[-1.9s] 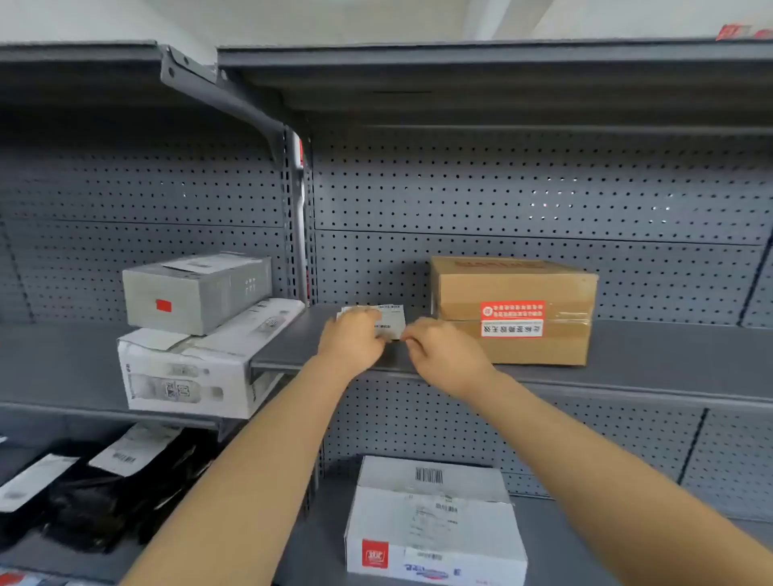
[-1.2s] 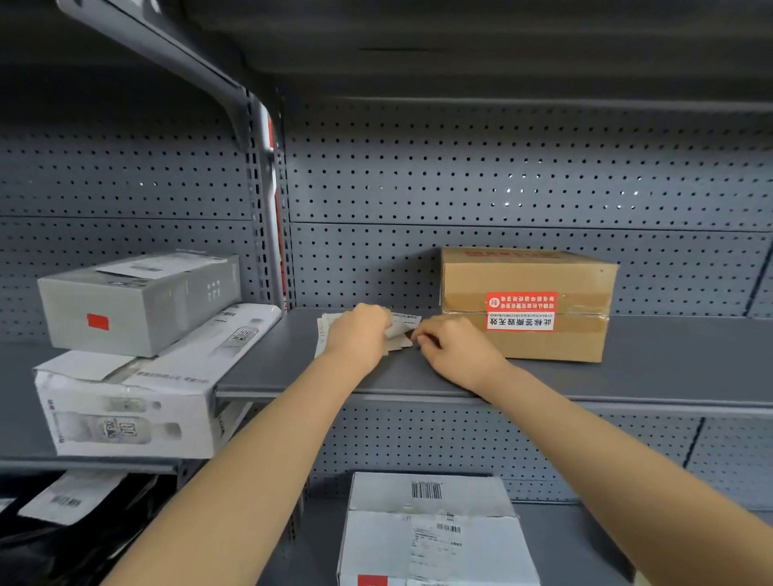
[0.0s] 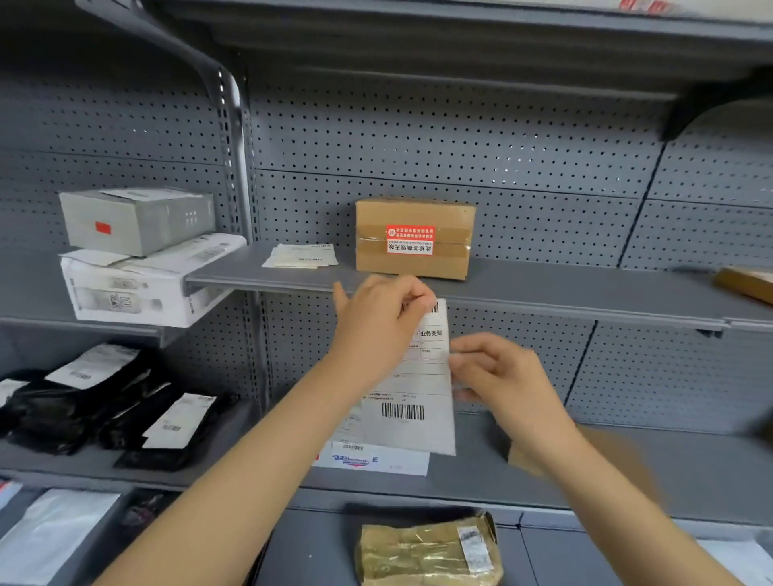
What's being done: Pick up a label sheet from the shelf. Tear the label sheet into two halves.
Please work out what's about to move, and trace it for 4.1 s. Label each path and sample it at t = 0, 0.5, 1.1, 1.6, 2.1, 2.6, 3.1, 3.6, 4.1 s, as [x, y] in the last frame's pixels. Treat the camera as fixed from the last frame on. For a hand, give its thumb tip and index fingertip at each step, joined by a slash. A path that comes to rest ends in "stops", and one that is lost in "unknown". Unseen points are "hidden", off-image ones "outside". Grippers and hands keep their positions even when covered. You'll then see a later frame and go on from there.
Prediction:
white printed shipping label: [402, 377] [439, 483] [427, 515] [438, 438] [415, 430] [429, 425] [414, 413] [428, 411] [451, 423]
translucent label backing paper: hidden hidden hidden hidden hidden hidden [454, 432] [508, 447] [573, 492]
left hand: [431, 291]/[433, 304] [511, 372]/[508, 382] [508, 409]/[507, 377] [476, 440]/[480, 415] [443, 431]/[447, 404] [426, 429]/[434, 435] [384, 397]/[394, 392] [385, 403]/[392, 400] [397, 403]/[402, 400]
right hand: [451, 359]/[441, 358] [529, 391]/[520, 402] [508, 412]/[503, 429] [485, 420]/[471, 429] [455, 416]/[451, 427] [434, 432]/[432, 446] [493, 433]/[487, 439] [582, 478]/[572, 480] [692, 547]/[687, 552]

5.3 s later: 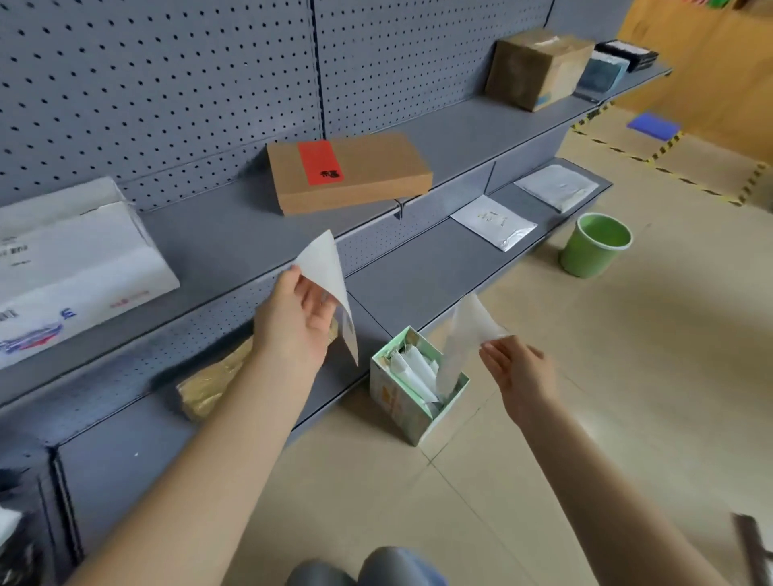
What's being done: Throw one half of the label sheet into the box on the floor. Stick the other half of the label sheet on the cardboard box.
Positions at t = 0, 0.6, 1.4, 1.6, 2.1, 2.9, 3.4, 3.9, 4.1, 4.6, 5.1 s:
white printed shipping label: [332, 284] [353, 329] [355, 332] [362, 315] [312, 210] hidden hidden hidden hidden hidden hidden
translucent label backing paper: [465, 338] [433, 371] hidden hidden hidden hidden hidden hidden hidden hidden hidden
left hand: [304, 266]/[314, 262] [335, 323]/[340, 318] [340, 329]/[346, 325] [344, 314]/[352, 307] [275, 205]/[248, 172] unknown
right hand: [500, 342]/[495, 345] [444, 365]/[441, 367] [375, 352]/[383, 342] [377, 331]/[380, 328] [352, 193]/[366, 200] unknown

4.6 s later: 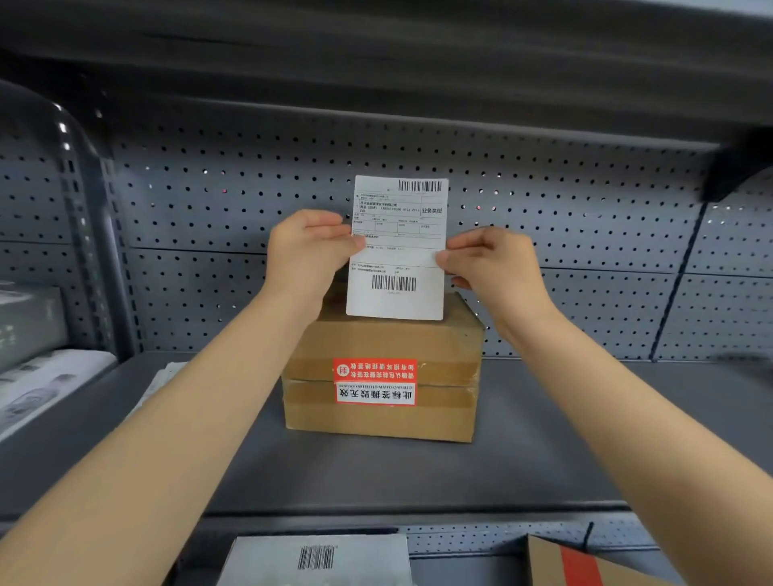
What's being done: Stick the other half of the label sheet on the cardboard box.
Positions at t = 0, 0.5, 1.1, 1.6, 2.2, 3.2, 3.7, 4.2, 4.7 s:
white printed shipping label: [397, 248] [386, 272] [390, 292] [388, 304] [386, 296] stops
left hand: [364, 240]/[344, 217] [356, 264]/[343, 242] [362, 294]/[351, 269] [365, 299]/[350, 270] [334, 289]/[387, 309] [306, 278]/[342, 291] [348, 279]/[371, 281] [350, 277]/[375, 270] [344, 300]/[391, 303]
right hand: [437, 255]/[448, 248] [421, 276]/[428, 268] [426, 299]/[431, 280] [425, 303]/[427, 282] [434, 300]/[386, 302] [448, 279]/[424, 296] [438, 278]/[420, 287] [436, 289]/[402, 289] [433, 296]/[388, 303]

